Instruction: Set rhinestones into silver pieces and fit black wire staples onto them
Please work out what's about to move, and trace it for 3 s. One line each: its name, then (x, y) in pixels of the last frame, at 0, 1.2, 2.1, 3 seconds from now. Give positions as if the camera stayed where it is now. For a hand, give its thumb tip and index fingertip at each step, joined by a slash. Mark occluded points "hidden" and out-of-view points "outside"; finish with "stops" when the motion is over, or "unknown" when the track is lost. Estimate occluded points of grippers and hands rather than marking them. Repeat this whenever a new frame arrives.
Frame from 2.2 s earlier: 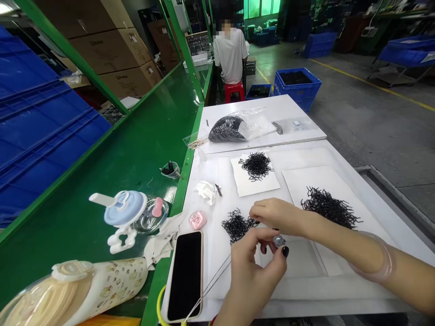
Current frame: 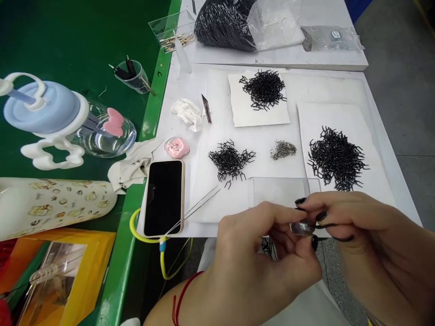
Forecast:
small square silver piece: (301, 228) (308, 236) (289, 194) (274, 189)
black wire staple: (322, 226) (330, 232) hidden (303, 222)
left hand: (308, 236)/(312, 224) (312, 243)/(313, 236) (283, 196)/(289, 195) (287, 231)/(307, 236)
right hand: (330, 225)/(317, 233) (332, 227)/(326, 241) unknown

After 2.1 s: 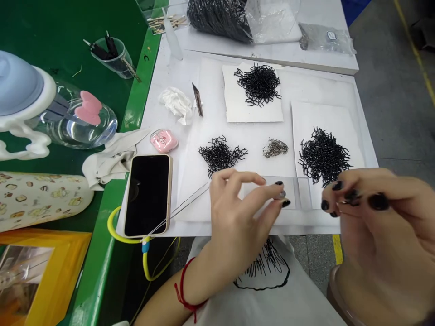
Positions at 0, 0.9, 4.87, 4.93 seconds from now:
metal tweezers: (179, 210) (179, 210) (313, 125) (327, 134)
small square silver piece: (281, 194) (265, 187) stops
left hand: (274, 195)/(280, 194) (278, 232)/(298, 238) unknown

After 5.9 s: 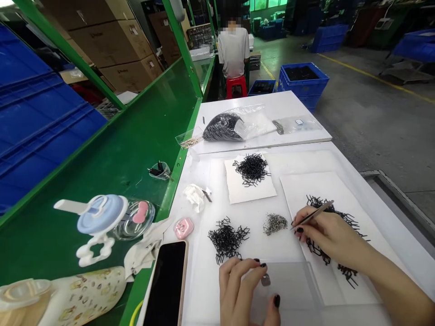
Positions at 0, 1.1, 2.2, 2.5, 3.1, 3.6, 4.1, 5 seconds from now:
metal tweezers: (312, 216) (329, 234) (322, 254) (326, 257) (330, 260) (331, 262) (331, 262) (315, 220)
small square silver piece: (265, 280) (272, 278) stops
left hand: (259, 287)/(266, 270) (263, 280)/(271, 275) (272, 285)/(273, 275) stops
right hand: (299, 224)/(296, 230) (300, 245)/(303, 250) (298, 275)/(294, 279) (298, 277)/(295, 282) (299, 282)/(295, 283) (299, 284)/(297, 287) (298, 284)/(296, 284) (292, 225)/(291, 225)

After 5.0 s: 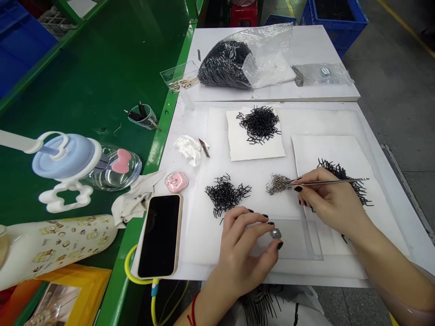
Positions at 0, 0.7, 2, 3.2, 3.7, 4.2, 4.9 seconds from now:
metal tweezers: (326, 182) (343, 217) (343, 218) (342, 181) (341, 214) stops
right hand: (296, 186)/(295, 186) (304, 232)/(306, 232) (306, 232)/(308, 233) (304, 189)/(306, 189) (305, 230)/(308, 230) stops

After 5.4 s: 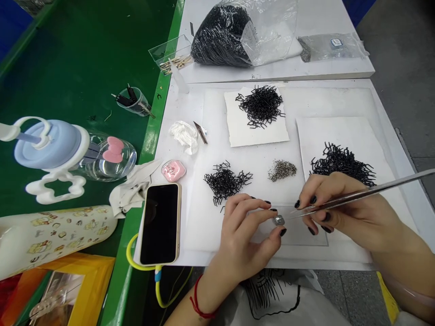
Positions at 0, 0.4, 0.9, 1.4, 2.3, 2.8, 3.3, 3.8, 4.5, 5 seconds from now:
metal tweezers: (360, 195) (365, 214) (363, 204) (374, 199) (334, 211) (331, 209) (333, 207) (334, 208) (331, 209) (327, 212)
right hand: (318, 213)/(321, 211) (339, 229)/(328, 212) (352, 211)/(349, 227) (342, 216)/(345, 225) (309, 220)/(320, 222) (310, 220)/(319, 217) (313, 219)/(320, 214) (316, 220)/(323, 214) (309, 220)/(320, 216) (312, 222)/(319, 216)

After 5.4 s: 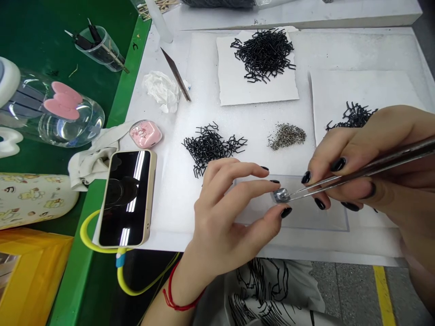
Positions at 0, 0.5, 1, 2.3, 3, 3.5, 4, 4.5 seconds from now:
metal tweezers: (365, 171) (363, 173) (363, 172) (398, 164) (411, 159) (411, 156) (388, 110) (369, 114)
left hand: (280, 202)/(281, 193) (281, 201)/(281, 191) (281, 202)/(281, 192) (276, 201)/(277, 192) (275, 202)/(280, 192) (273, 203)/(280, 193) (269, 201)/(279, 193) (269, 203)/(278, 194)
right hand: (332, 191)/(349, 178) (334, 191)/(349, 178) (339, 194)/(352, 177) (341, 193)/(352, 187) (337, 189)/(354, 186) (339, 191)/(349, 186) (321, 131)/(316, 134) (312, 133)/(307, 138)

